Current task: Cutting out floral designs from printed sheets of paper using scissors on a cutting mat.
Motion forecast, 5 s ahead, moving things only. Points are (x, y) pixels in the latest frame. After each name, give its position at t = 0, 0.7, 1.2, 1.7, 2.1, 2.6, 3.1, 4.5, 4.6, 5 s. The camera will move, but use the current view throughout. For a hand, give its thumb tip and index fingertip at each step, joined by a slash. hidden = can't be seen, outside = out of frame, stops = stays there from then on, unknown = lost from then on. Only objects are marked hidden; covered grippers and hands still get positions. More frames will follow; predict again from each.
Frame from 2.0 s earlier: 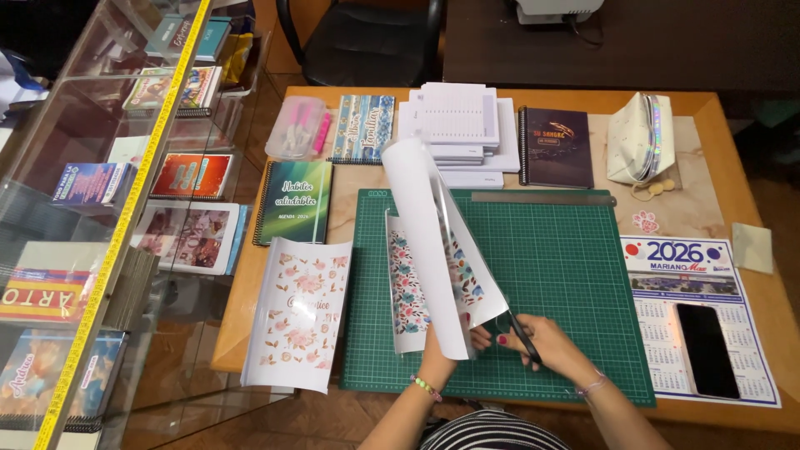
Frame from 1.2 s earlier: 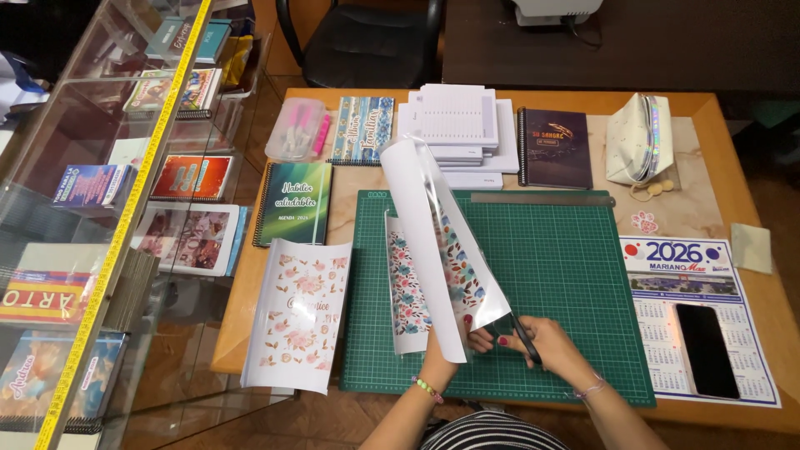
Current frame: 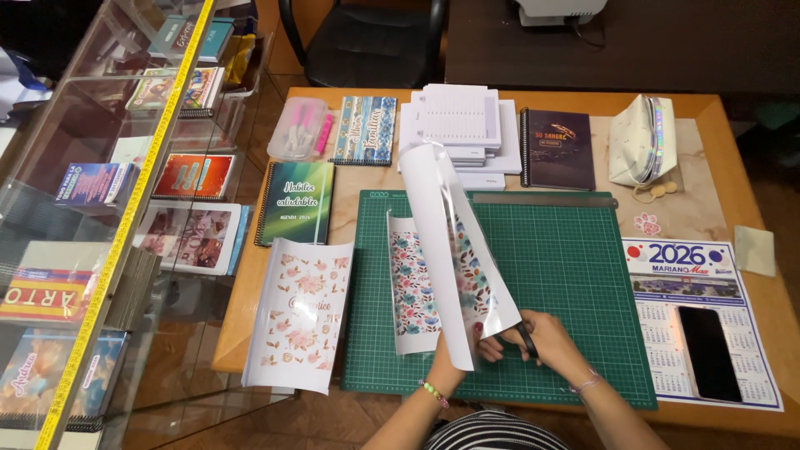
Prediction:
laminated blue and pink floral sheet with lettering: (458, 255) (469, 263) (472, 269) (480, 274) (474, 273) (480, 277) (480, 274) (474, 284) stops
left hand: (485, 322)/(494, 328) (484, 330)/(500, 342) (493, 337)/(503, 357) (493, 345)/(499, 340) (489, 346)/(505, 356) (492, 351)/(504, 352) (472, 336)/(508, 370) (452, 343)/(449, 340) stops
right hand: (503, 335)/(508, 338) (520, 328)/(508, 333) (522, 326)/(512, 337) (523, 316)/(510, 326) (514, 318)/(522, 330) (511, 312)/(507, 321) stops

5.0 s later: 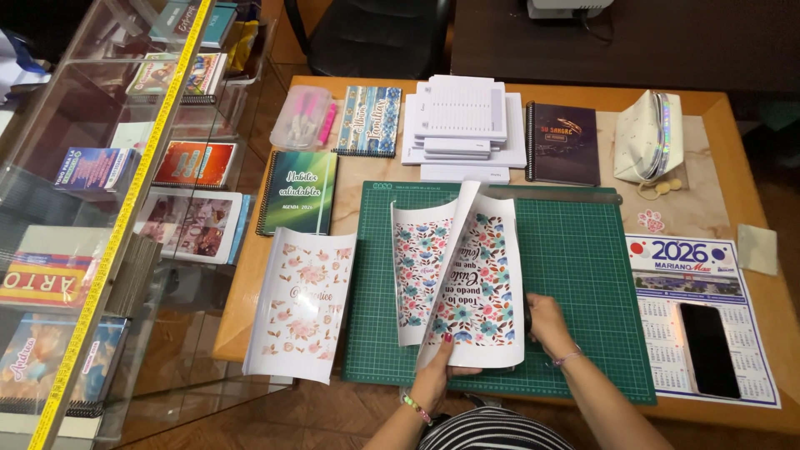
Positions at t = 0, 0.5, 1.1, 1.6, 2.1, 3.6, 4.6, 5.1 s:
laminated blue and pink floral sheet with lettering: (476, 280) (474, 284) (473, 291) (476, 292) (477, 292) (462, 277) (462, 292) (470, 251)
black-handled scissors: (526, 309) (523, 300) (523, 296) (525, 291) (526, 287) (550, 283) (579, 275) (583, 286)
left hand: (452, 338)/(453, 328) (451, 340)/(452, 334) (450, 345)/(448, 336) (452, 344)/(449, 339) (451, 345)/(445, 338) (434, 325)/(429, 322) (391, 289)/(365, 273) (433, 328)/(448, 336)
right hand: (517, 305)/(510, 313) (517, 299)/(514, 307) (514, 295)/(513, 302) (512, 291)/(511, 298) (516, 286)/(515, 295) (551, 291)/(518, 297) (534, 289)/(552, 284) (540, 293)/(547, 291)

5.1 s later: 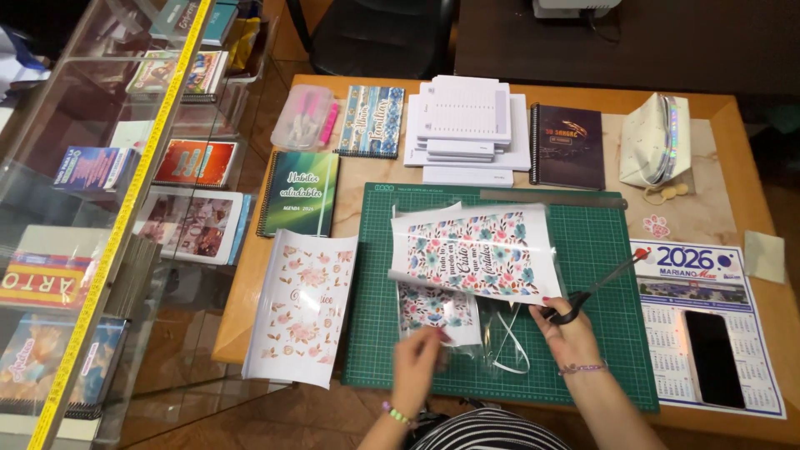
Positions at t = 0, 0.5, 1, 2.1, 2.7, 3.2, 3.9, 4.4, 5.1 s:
laminated blue and pink floral sheet with lettering: (472, 255) (441, 275) (410, 285) (403, 297) (408, 288) (410, 279) (422, 276) (425, 283) (427, 283)
black-handled scissors: (588, 292) (550, 293) (523, 342) (520, 336) (520, 335) (524, 338) (526, 338) stops
left hand: (434, 334)/(450, 342) (459, 306)/(459, 319) (425, 288)/(438, 321) (432, 308)/(436, 315) (433, 308)/(440, 315) (436, 308)/(444, 317) (447, 314)/(458, 327) (457, 320)/(466, 338) (458, 322)/(469, 341)
right hand: (544, 299)/(550, 297) (518, 311)/(523, 309) (519, 362)/(519, 359) (509, 354)/(511, 346) (508, 354)/(511, 348) (512, 355)/(523, 368) (511, 352)/(513, 355) (516, 346)/(518, 344) (513, 346)/(519, 355)

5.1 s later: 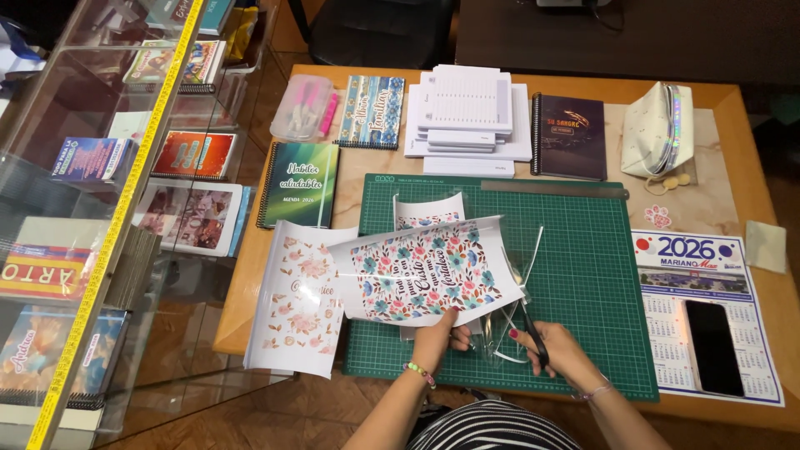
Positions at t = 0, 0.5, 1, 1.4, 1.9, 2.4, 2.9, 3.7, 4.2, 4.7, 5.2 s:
laminated blue and pink floral sheet with lettering: (426, 273) (426, 269) (433, 272) (434, 271) (441, 275) (447, 282) (450, 284) (453, 288) (456, 300) (456, 299) (440, 281)
black-handled scissors: (529, 325) (528, 321) (528, 318) (528, 318) (532, 323) (537, 326) (539, 323) (538, 305) (537, 297) (534, 287) (546, 277)
left hand: (457, 311)/(467, 330) (456, 312)/(465, 328) (463, 315)/(469, 331) (464, 316)/(470, 333) (469, 320)/(473, 336) (472, 329)/(476, 342) (474, 332)/(476, 343) (475, 337)/(477, 348) (478, 347)/(476, 359) (475, 344)/(476, 354) (443, 329)/(432, 323)
right hand: (511, 335)/(518, 344) (511, 333)/(516, 341) (508, 318)/(517, 333) (511, 324)/(513, 331) (511, 321)/(514, 328) (517, 321)/(517, 326) (526, 322)/(516, 322) (534, 314)/(520, 317) (522, 311)/(520, 311) (527, 310)/(520, 311) (527, 290)/(522, 291)

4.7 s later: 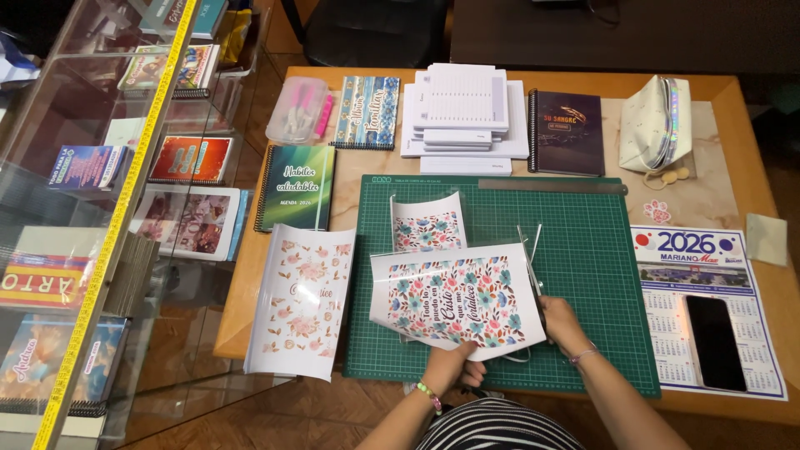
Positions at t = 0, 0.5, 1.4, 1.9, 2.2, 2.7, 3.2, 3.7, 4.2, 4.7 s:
laminated blue and pink floral sheet with lettering: (456, 299) (440, 281) (449, 253) (447, 240) (417, 245) (396, 228) (401, 228) (402, 227) stops
black-handled scissors: (535, 285) (546, 275) (547, 276) (519, 291) (512, 307) (501, 337) (494, 327) (499, 324) stops
left hand: (476, 344)/(478, 354) (444, 329)/(432, 324) (471, 345)/(462, 319) (466, 310)/(479, 329) (455, 301)/(464, 324) (442, 301)/(454, 309) (444, 296)/(458, 304) (445, 291)/(460, 304) (440, 291)/(456, 305) (418, 311)/(436, 324)
right hand: (529, 308)/(522, 310) (528, 289)/(522, 289) (509, 294)/(520, 291) (513, 296)/(508, 310) (512, 317)/(480, 328) (488, 357)/(494, 357) (481, 345)/(488, 347) (485, 343)/(492, 345) stops

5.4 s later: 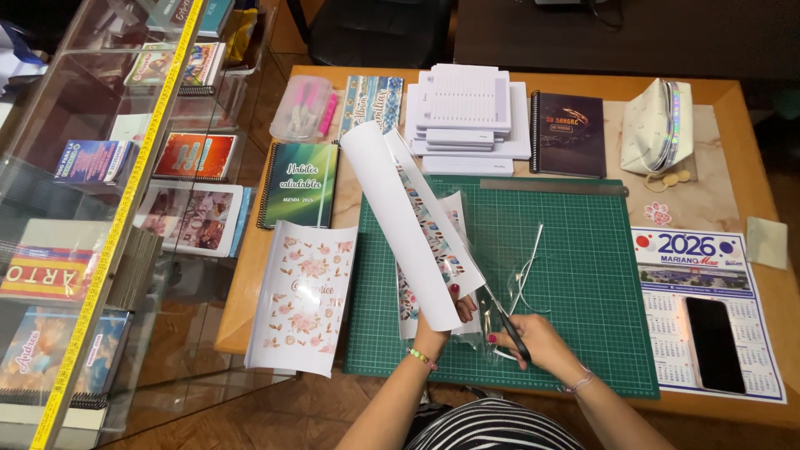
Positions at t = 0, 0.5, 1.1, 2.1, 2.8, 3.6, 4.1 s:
laminated blue and pink floral sheet with lettering: (411, 225) (433, 235) (440, 235) (460, 242) (464, 242) (475, 252) (476, 254)
black-handled scissors: (502, 318) (507, 315) (508, 315) (523, 314) (525, 319) stops
left hand: (414, 314)/(435, 329) (414, 312)/(438, 328) (438, 291)/(468, 311) (465, 316)/(473, 326) (467, 318)/(474, 328) (471, 327)/(471, 324) (472, 329)/(474, 325)
right hand: (489, 339)/(503, 347) (488, 330)/(500, 336) (493, 330)/(505, 337) (502, 320)/(503, 316) (502, 323)/(506, 318) (513, 318)/(507, 318) (518, 316)/(507, 310)

